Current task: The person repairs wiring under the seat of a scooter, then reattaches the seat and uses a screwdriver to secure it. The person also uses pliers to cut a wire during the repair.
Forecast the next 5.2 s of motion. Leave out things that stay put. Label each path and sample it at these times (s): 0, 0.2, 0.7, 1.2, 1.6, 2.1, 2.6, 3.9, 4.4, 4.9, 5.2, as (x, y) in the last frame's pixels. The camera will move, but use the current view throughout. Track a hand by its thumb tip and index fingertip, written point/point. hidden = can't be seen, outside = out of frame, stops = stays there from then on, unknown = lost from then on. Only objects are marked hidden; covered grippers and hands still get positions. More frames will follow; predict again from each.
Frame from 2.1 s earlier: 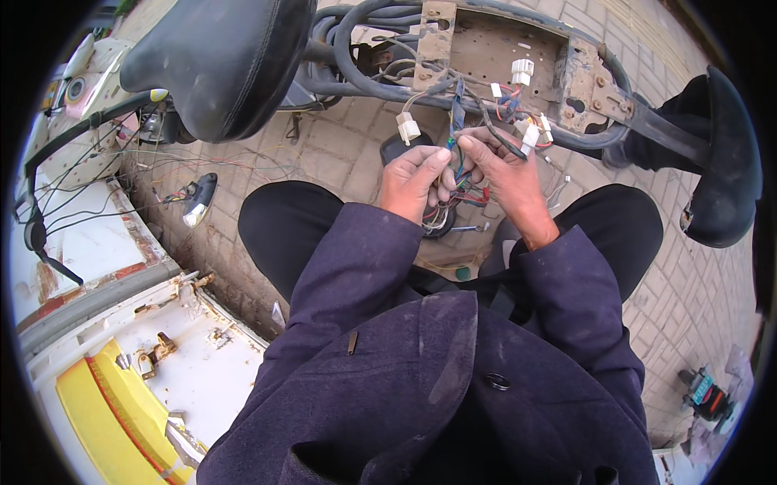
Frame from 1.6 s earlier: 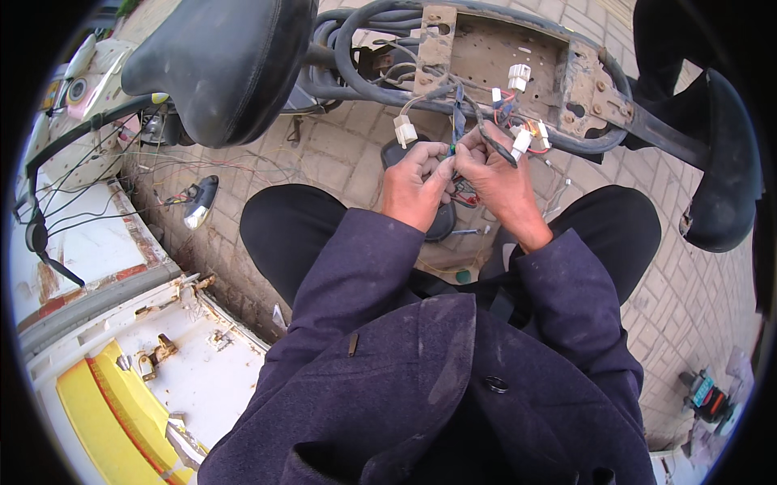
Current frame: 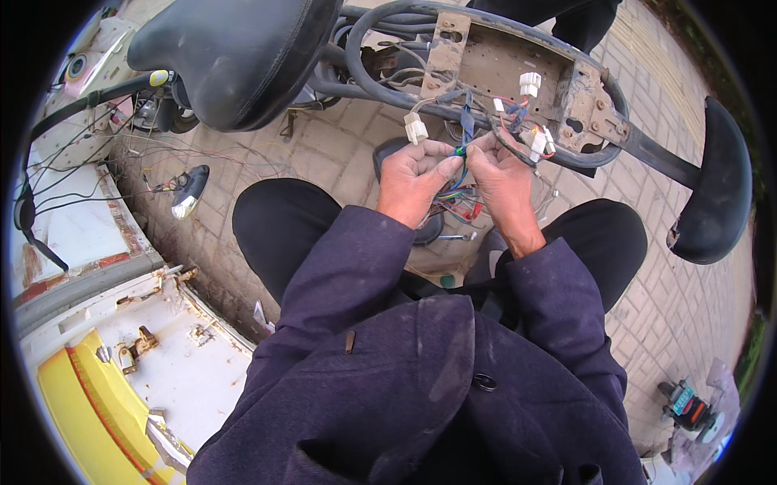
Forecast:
scooter cable with green and blue connectors: (465, 141) (465, 137) (459, 140) (464, 140) (458, 139) (458, 140) (456, 144) (453, 149) (457, 144) (448, 127) (452, 131)
controller box with multicolored wire bundle: (456, 204) (457, 206) (458, 203) (451, 212) (439, 221) (446, 199) (454, 217) (448, 222) (452, 213) (452, 199) (454, 190)
left hand: (457, 157)/(456, 154) (455, 156)/(455, 158) (452, 158)/(453, 166) (449, 155)/(455, 163) (435, 147)/(449, 158) (445, 151)/(444, 149) (441, 155)/(439, 153) (442, 165)/(439, 172) (451, 162)/(445, 174) (442, 148)/(434, 158) (448, 152)/(435, 157)
right hand: (469, 148)/(469, 149) (466, 146)/(467, 151) (456, 155)/(462, 158) (471, 147)/(478, 147) (465, 164)/(464, 164) (456, 169)/(443, 155) (452, 172)/(447, 172) (449, 183)/(453, 172) (456, 175)/(456, 170) (449, 162)/(437, 150) (452, 140)/(446, 141)

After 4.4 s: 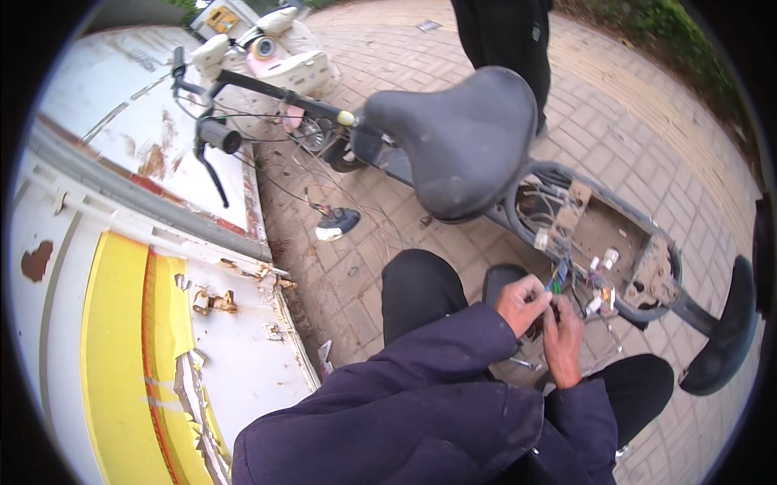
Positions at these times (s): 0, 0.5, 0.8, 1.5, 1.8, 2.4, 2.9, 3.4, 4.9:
controller box with multicolored wire bundle: (534, 333) (537, 325) (541, 319) (547, 329) (547, 339) (539, 316) (530, 307) (530, 308) (542, 316)
left hand: (548, 296)/(541, 303) (544, 284)/(536, 290) (547, 288)/(537, 289) (550, 296)/(540, 300) (548, 304)/(539, 307) (537, 280)/(530, 276) (371, 209)/(350, 203) (323, 176)/(311, 179) (552, 288)/(549, 296)
right hand: (547, 306)/(549, 303) (546, 296)/(540, 285) (553, 280)/(549, 279) (558, 282)/(553, 281) (558, 283)/(552, 283) stops

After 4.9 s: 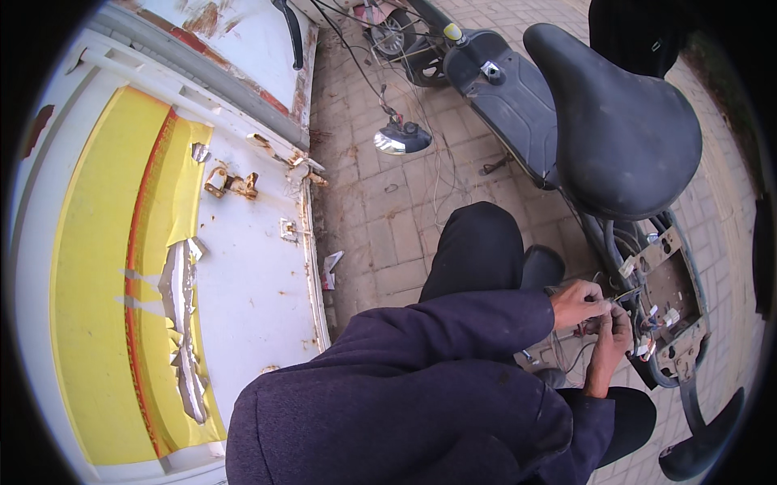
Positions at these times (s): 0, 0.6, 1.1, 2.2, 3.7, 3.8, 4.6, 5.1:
scooter cable with green and blue connectors: (617, 299) (613, 302) (602, 299) (598, 297) (603, 301) (598, 297) (611, 305) (614, 300)
controller box with multicolored wire bundle: (583, 327) (576, 350) (579, 302) (558, 334) (567, 323) (565, 323) (574, 343) (575, 332)
left hand: (605, 307)/(596, 311) (597, 329)/(589, 325) (585, 319)/(582, 315) (580, 309)/(579, 314) (568, 353)/(566, 352) (566, 349)/(565, 346) (577, 233)/(568, 228) (607, 300)/(602, 296)
right hand: (607, 308)/(604, 304) (604, 308)/(600, 306) (586, 315)/(598, 301) (588, 309)/(587, 304) (579, 314)/(579, 311) (580, 311)/(578, 310) (599, 318)/(590, 319) (602, 313)/(594, 320)

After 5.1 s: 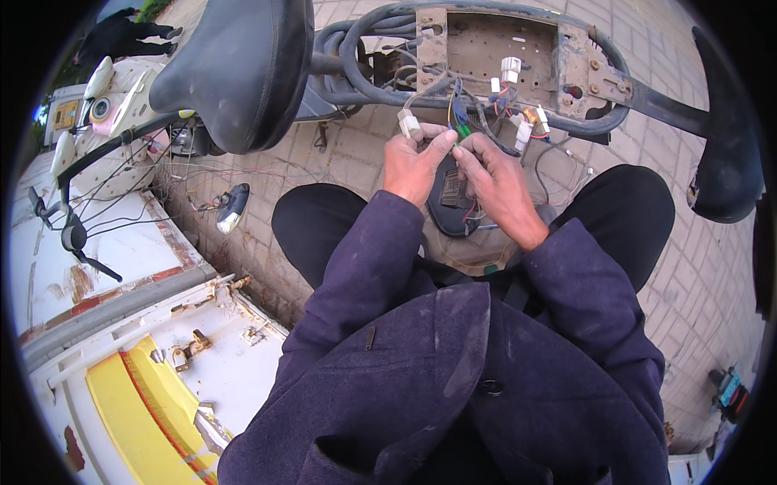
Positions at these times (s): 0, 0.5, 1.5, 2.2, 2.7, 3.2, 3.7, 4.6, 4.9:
controller box with multicolored wire bundle: (456, 192) (463, 196) (464, 204) (465, 207) (468, 210) (462, 210) (468, 206) (462, 214) (467, 215)
left hand: (451, 134)/(450, 134) (442, 105)/(446, 112) (451, 149)/(464, 145) (450, 144)/(460, 146) (443, 136)/(465, 140) (443, 135)/(457, 142) (443, 140)/(454, 145) (445, 136)/(464, 144) (449, 139)/(460, 151)
right hand: (457, 150)/(464, 161) (462, 152)/(460, 165) (466, 161)/(460, 165) (463, 161)/(458, 165) (461, 162)/(460, 165) (460, 166)/(460, 165) (463, 163)/(462, 163) (463, 173)/(458, 181) (466, 172)/(464, 178)

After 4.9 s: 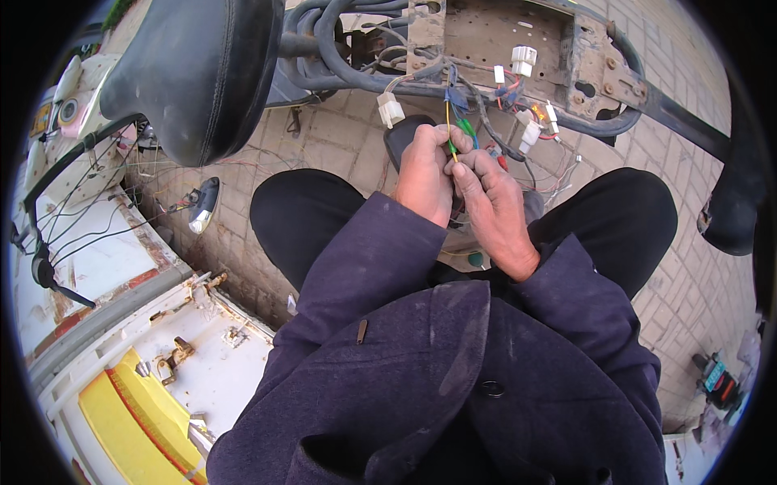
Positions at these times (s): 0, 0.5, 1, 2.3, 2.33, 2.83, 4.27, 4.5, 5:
controller box with multicolored wire bundle: (459, 216) (466, 219) (468, 216) (462, 197) (464, 197) (460, 202) (455, 174) (451, 168) (450, 171)
left hand: (440, 131)/(452, 144) (442, 138)/(458, 149) (448, 141)/(462, 154) (454, 118)/(462, 121) (451, 117)/(457, 121) (461, 115)/(459, 124) (447, 120)/(445, 122) stops
right hand: (459, 168)/(456, 174) (458, 170)/(456, 175) (465, 175)/(458, 183) (472, 161)/(470, 160) (470, 162)/(468, 163) (471, 149)/(465, 155) (473, 157)/(474, 153) (467, 133)/(467, 130) (464, 107)/(457, 113)

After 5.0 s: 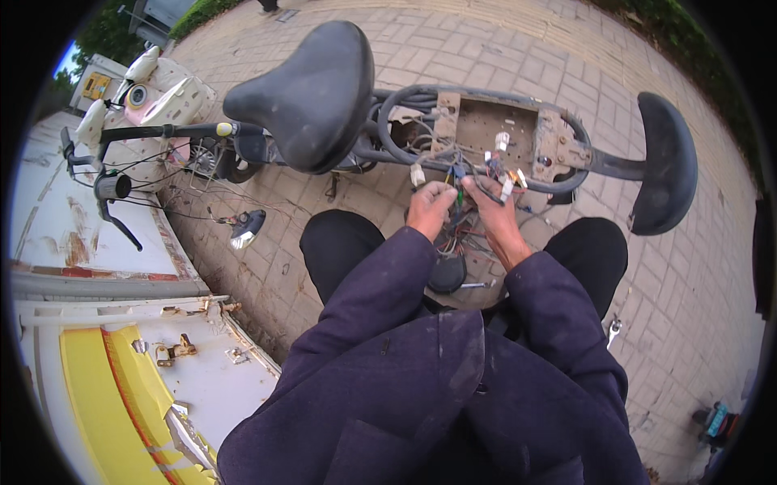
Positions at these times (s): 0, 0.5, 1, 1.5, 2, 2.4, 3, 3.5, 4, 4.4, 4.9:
scooter cable with green and blue connectors: (459, 189) (449, 186) (436, 189) (414, 185) (401, 186) (421, 184) (440, 189) stops
controller box with multicolored wire bundle: (454, 230) (447, 233) (434, 236) (445, 224) (434, 225) (442, 235) (445, 236) (437, 229) stops
black scissors: hidden hidden hidden (535, 380) (557, 375) (582, 368) (640, 348) (487, 238) (476, 214) (466, 206) (470, 210)
left hand: (453, 191)/(455, 193) (451, 190)/(450, 194) (421, 179)/(429, 187) (411, 174)/(415, 179) (400, 173)/(404, 175) (417, 178)/(418, 181) (438, 190)/(440, 188) (432, 183)/(435, 186) (431, 182)/(435, 184) (433, 185)/(437, 184) (436, 186)/(440, 187)
right hand: (467, 183)/(463, 188) (456, 176)/(452, 185) (457, 197)/(448, 200) (617, 375)/(612, 371) (514, 373)/(510, 380) (533, 371)/(530, 377) (635, 352)/(633, 354) (481, 254)/(501, 246) (466, 225)/(475, 216) (456, 216)/(464, 211) (460, 222)/(476, 219)

